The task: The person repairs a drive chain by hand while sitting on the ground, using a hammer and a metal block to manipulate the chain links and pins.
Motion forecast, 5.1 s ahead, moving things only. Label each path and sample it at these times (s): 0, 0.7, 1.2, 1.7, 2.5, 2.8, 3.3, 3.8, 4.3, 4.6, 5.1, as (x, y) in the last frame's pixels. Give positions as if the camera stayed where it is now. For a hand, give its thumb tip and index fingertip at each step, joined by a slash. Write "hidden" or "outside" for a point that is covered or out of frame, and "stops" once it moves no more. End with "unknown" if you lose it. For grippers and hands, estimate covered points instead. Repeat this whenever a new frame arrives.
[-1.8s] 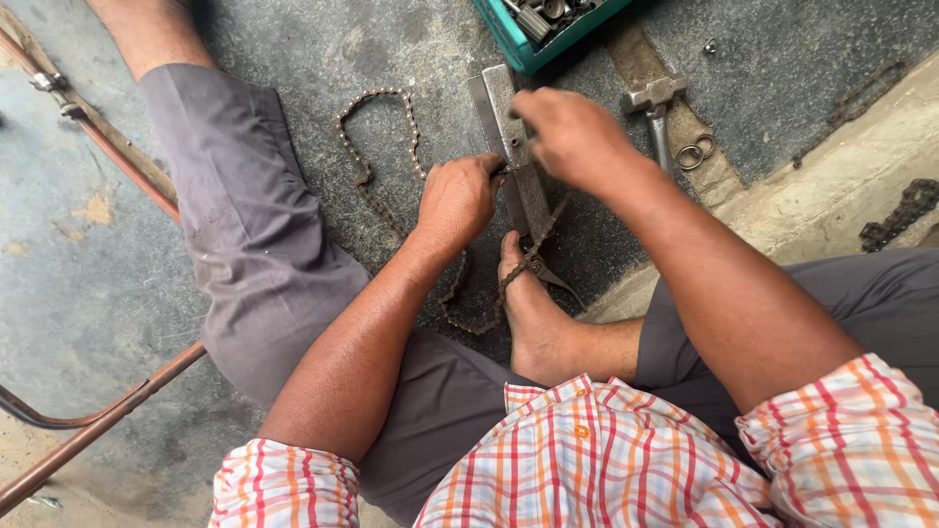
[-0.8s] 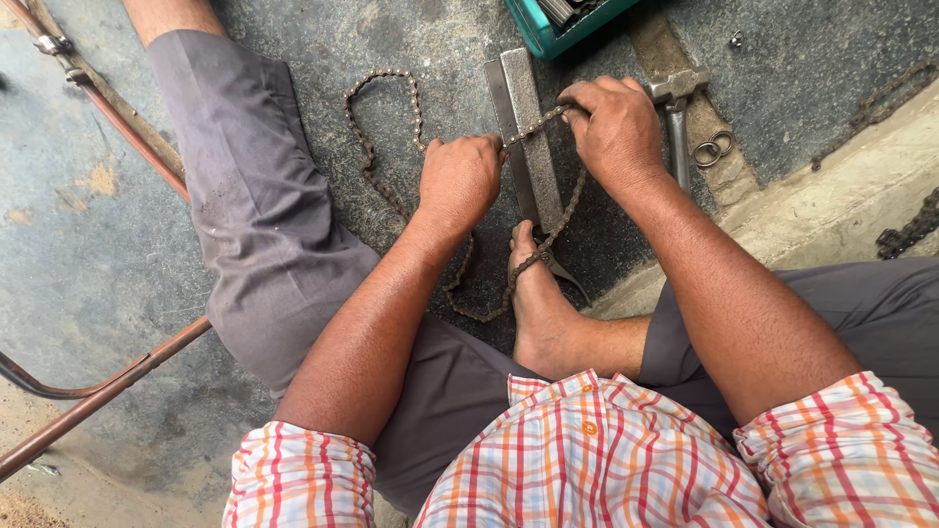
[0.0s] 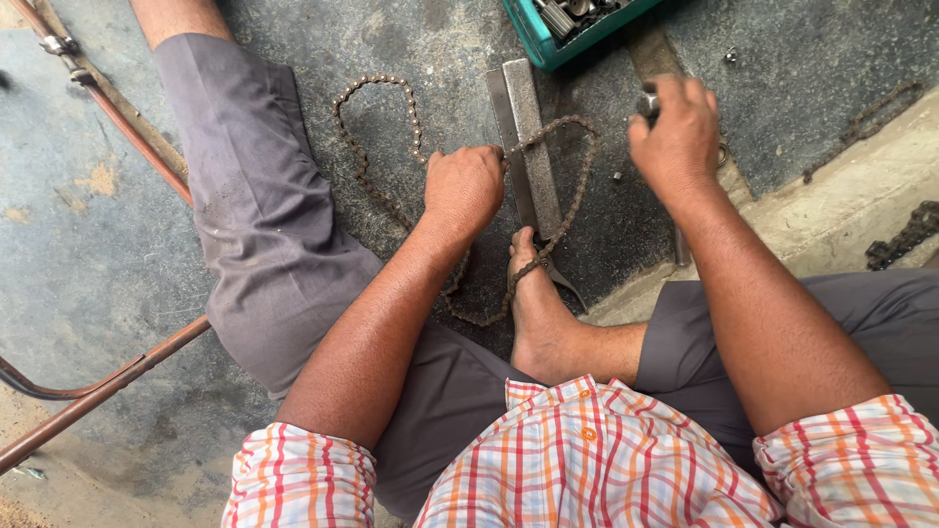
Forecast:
metal drive chain: (465, 260) (460, 279) (428, 231) (424, 237) (422, 232) (426, 231) (427, 230) (426, 232) (420, 234) stops
steel hammer: (673, 154) (634, 143) (535, 179) (515, 170) (634, 180) (626, 221) (584, 198) stops
left hand: (501, 164)/(493, 165) (495, 175)/(491, 168) (498, 174)/(492, 172) (498, 180)/(489, 175) (496, 179)/(492, 174) (498, 182)/(494, 177) (497, 183)/(493, 178) (499, 182)/(494, 176) stops
right hand: (629, 125)/(647, 86) (621, 138)/(634, 125) (555, 179)/(568, 150) (553, 164)/(570, 129) (632, 139)/(637, 141) (615, 134)/(616, 113) (567, 133)/(571, 122) (548, 134)/(551, 124) (529, 146)/(526, 133) (530, 145)/(526, 133) (547, 128)/(544, 112)

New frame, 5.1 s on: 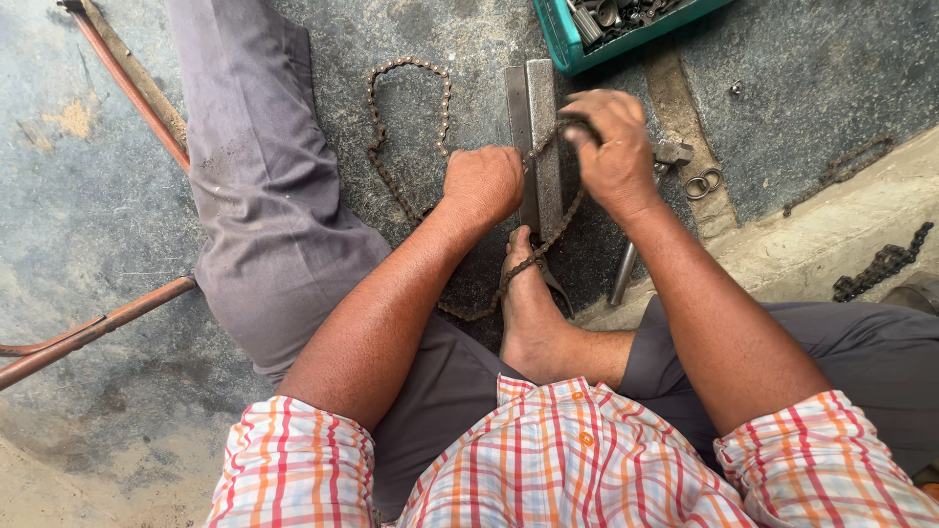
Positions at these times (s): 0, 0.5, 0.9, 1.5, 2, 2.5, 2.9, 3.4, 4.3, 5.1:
metal drive chain: (423, 217) (424, 221) (456, 268) (445, 280) (450, 269) (462, 258) (490, 264) (480, 317) (492, 323) (494, 321)
steel hammer: (650, 198) (652, 206) (621, 179) (578, 173) (681, 205) (684, 183) stops
left hand: (515, 174)/(501, 169) (508, 178)/(501, 172) (512, 178)/(499, 173) (505, 174)/(498, 168) (507, 170)/(508, 159) (519, 168)/(527, 153) (533, 109)/(535, 75) (506, 172)/(515, 158) (574, 199)/(577, 187) (587, 165)/(578, 167)
right hand: (568, 133)/(568, 117) (636, 187)/(663, 184) (591, 179)/(604, 174) (568, 189)/(588, 170) (667, 186)/(702, 154) (561, 170)/(563, 158) (582, 73)/(586, 28) (537, 183)/(542, 171) (593, 206)/(591, 173) (598, 166)/(605, 156)

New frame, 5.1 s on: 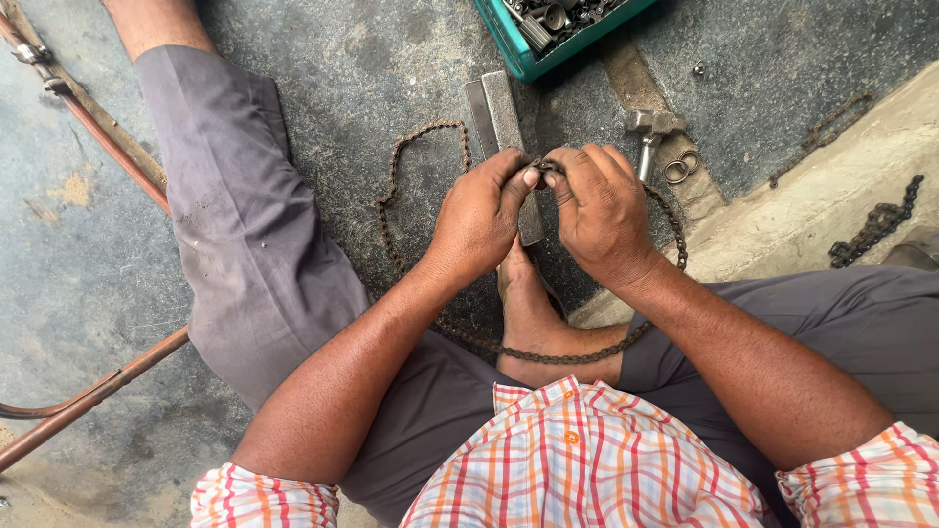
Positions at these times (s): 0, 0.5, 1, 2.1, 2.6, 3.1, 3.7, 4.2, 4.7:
metal drive chain: (469, 339) (469, 338) (471, 324) (464, 274) (462, 277) (457, 266) (501, 258) (477, 281) (515, 272)
left hand: (536, 172)/(531, 174) (533, 185)/(527, 175) (532, 192)/(527, 187) (494, 172)/(499, 162) (299, 26)/(308, 17) (458, 204)/(445, 189) (485, 269)/(477, 263) (505, 225)/(516, 211) (518, 267)/(505, 252)
right hand: (547, 172)/(554, 160) (545, 193)/(557, 186) (545, 194)/(555, 195) (750, 65)/(745, 52) (928, 118)/(884, 121) (903, 135)/(888, 130) (623, 205)/(629, 188) (608, 210)/(633, 183) (567, 260)/(573, 256)

